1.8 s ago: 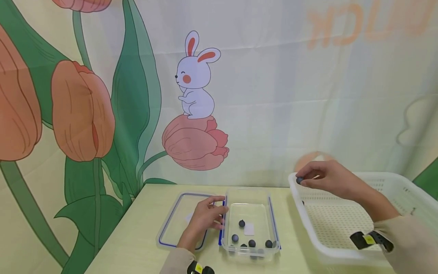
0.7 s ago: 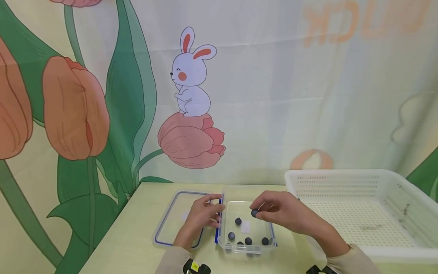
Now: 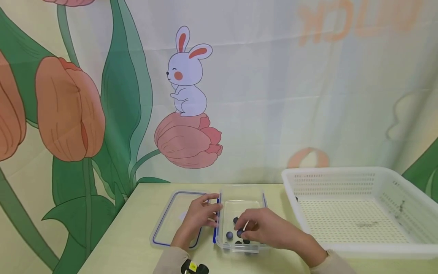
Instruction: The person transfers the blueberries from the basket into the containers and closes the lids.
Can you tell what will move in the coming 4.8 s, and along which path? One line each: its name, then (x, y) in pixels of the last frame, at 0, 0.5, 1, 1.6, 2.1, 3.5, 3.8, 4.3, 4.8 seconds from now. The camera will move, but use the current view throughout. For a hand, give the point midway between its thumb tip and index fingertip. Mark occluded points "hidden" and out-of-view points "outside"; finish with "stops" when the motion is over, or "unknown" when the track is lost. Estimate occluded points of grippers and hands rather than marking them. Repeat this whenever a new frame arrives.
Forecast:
dark blueberry: (296, 199) (296, 199) (296, 199) (296, 199) (296, 199) hidden (301, 195) (301, 173) (286, 172)
right hand: (237, 226) (242, 218) (266, 187) (285, 175) (288, 183) (293, 199) (294, 191) (294, 170) (281, 170)

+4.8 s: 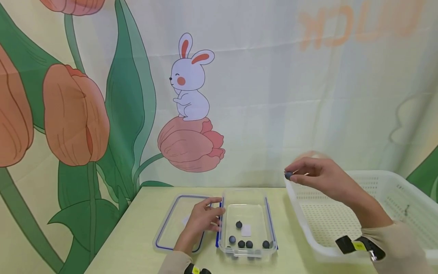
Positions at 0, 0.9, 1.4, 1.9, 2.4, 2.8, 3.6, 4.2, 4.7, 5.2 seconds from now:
dark blueberry: (288, 175) (250, 229) (242, 238) (234, 246) stops
clear lid with blue rim: (183, 222) (183, 222) (183, 222) (183, 222) (183, 222) (183, 222) (183, 222) (184, 223) (174, 217) (181, 201)
left hand: (223, 199) (223, 198) (224, 198) (222, 198) (199, 187) (179, 193) (172, 203) (169, 212) (157, 207) (164, 195)
right hand: (283, 173) (247, 222) (244, 232) (245, 222) (217, 210) (198, 206) (194, 211) (195, 218) (192, 212) (201, 196)

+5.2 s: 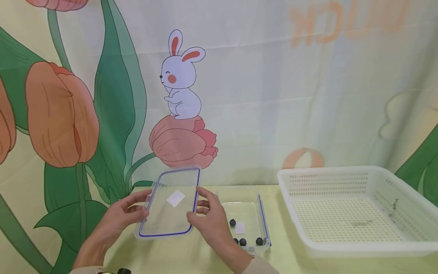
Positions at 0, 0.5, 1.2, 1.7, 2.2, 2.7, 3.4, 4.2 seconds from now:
clear lid with blue rim: (172, 201) (201, 187) (229, 179) (229, 171) (235, 194) (237, 208) (229, 212) (227, 215)
clear container with blue latches: (240, 225) (240, 225) (240, 225) (240, 225) (240, 225) (240, 225) (231, 227) (229, 228)
left hand: (157, 195) (181, 182) (203, 170) (207, 172) (213, 181) (218, 197) (211, 200) (209, 203)
right hand: (194, 195) (222, 181) (254, 168) (253, 173) (254, 182) (255, 199) (247, 204) (247, 203)

